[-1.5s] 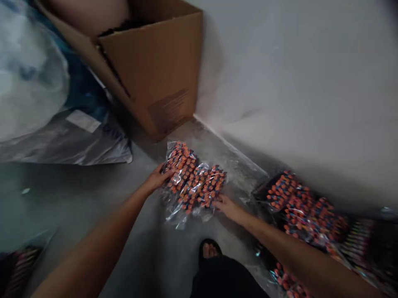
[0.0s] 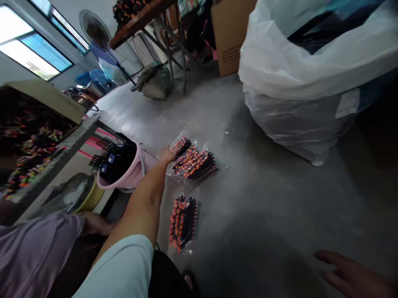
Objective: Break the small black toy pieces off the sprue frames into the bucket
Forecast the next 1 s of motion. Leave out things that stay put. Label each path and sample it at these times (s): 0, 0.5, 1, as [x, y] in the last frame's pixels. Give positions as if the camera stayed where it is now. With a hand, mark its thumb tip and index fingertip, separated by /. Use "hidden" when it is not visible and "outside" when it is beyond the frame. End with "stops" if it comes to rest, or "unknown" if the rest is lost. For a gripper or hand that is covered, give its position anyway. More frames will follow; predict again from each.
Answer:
bunch of bagged orange-and-black toys: [192, 160] [191, 163] [224, 176]
right hand: [319, 270]/[314, 258] [201, 184]/[209, 180] [227, 189]/[230, 183]

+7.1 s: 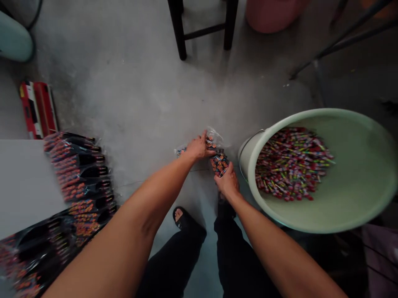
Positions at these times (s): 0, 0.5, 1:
clear bag of orange-and-black toys: [195, 147] [177, 185] [161, 262]
clear bag of orange-and-black toys: [220, 164] [212, 187] [199, 214]
left hand: [215, 153]/[207, 131] [183, 190]/[183, 175] [163, 275]/[164, 259]
right hand: [216, 174]/[230, 163] [220, 196]/[218, 183] [204, 223]/[197, 210]

